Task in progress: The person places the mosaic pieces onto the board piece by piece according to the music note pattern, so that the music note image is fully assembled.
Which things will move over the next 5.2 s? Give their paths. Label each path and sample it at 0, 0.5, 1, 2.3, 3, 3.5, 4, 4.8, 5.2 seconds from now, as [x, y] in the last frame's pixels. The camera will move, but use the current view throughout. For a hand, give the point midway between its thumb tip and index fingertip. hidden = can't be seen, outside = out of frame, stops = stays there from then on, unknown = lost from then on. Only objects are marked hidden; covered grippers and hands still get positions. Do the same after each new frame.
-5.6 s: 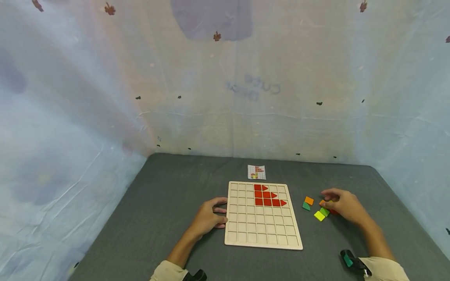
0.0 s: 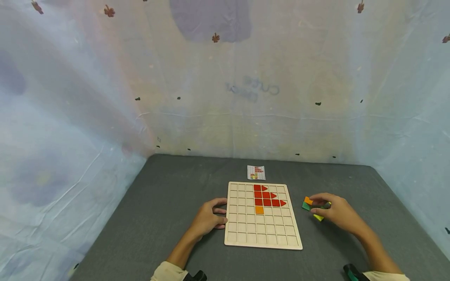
light green square tile: [324, 211] [324, 211] [324, 213] [317, 211] [289, 212] [276, 214] [266, 215] [261, 218] [260, 219]
right hand: [307, 207] [319, 211] [321, 213] [314, 214] [286, 215] [272, 217] [263, 218] [260, 219] [258, 221]

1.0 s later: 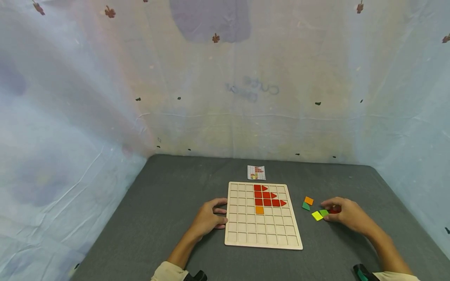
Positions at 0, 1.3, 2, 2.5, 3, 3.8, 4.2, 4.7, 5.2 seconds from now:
light green square tile: [324, 213] [317, 211] [289, 212] [276, 213] [266, 215] [261, 218] stops
right hand: [321, 213] [314, 214] [287, 215] [272, 217] [263, 218] [260, 219] [258, 221] [262, 218] [279, 211]

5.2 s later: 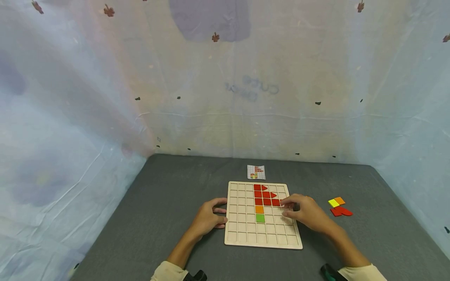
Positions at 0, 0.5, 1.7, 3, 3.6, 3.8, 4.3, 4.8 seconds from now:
orange square tile: hidden hidden [308, 200] [294, 207] [276, 216] [270, 220] [263, 226] [262, 228]
right hand: [279, 211] [296, 204] [307, 202] [291, 209] [273, 218] [267, 222] [260, 228] [258, 230]

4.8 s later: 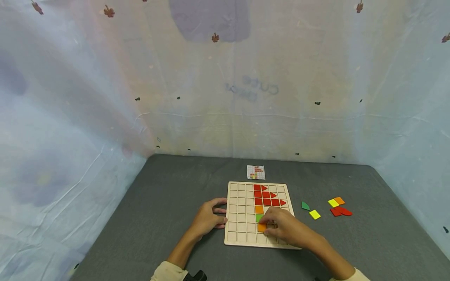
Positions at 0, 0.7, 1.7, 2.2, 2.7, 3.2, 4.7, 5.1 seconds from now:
red quarter-circle tile: hidden hidden hidden [336, 212] [336, 212] [334, 216] [335, 221] [327, 218]
right hand: [258, 230] [263, 228] [305, 215] [327, 213] [333, 215] [331, 218] [333, 223] [324, 221]

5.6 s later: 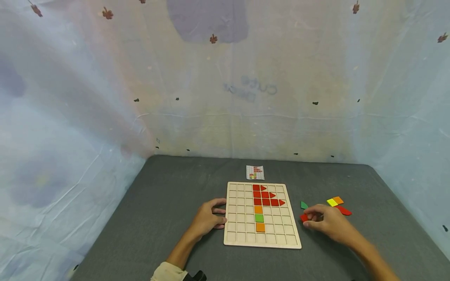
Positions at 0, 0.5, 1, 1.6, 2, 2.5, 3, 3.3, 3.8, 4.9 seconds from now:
red quarter-circle tile: [304, 219] [285, 223] [271, 230] [264, 234] [263, 237] stops
right hand: [301, 221] [282, 226] [267, 233] [260, 236] [262, 238] [261, 239] [261, 237] [265, 231] [280, 223] [310, 215]

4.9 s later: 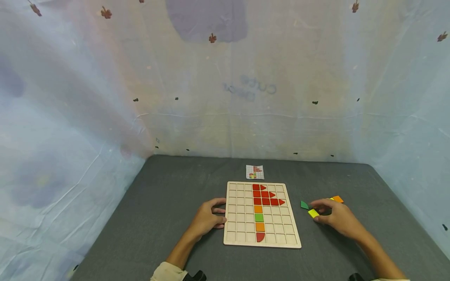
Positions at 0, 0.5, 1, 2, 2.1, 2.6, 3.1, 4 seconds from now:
yellow square tile: [314, 213] [313, 215] [313, 216] [294, 216] [291, 217] [273, 222] [262, 228] [253, 236]
right hand: [310, 214] [311, 217] [312, 219] [292, 220] [288, 221] [272, 226] [260, 232] [252, 239]

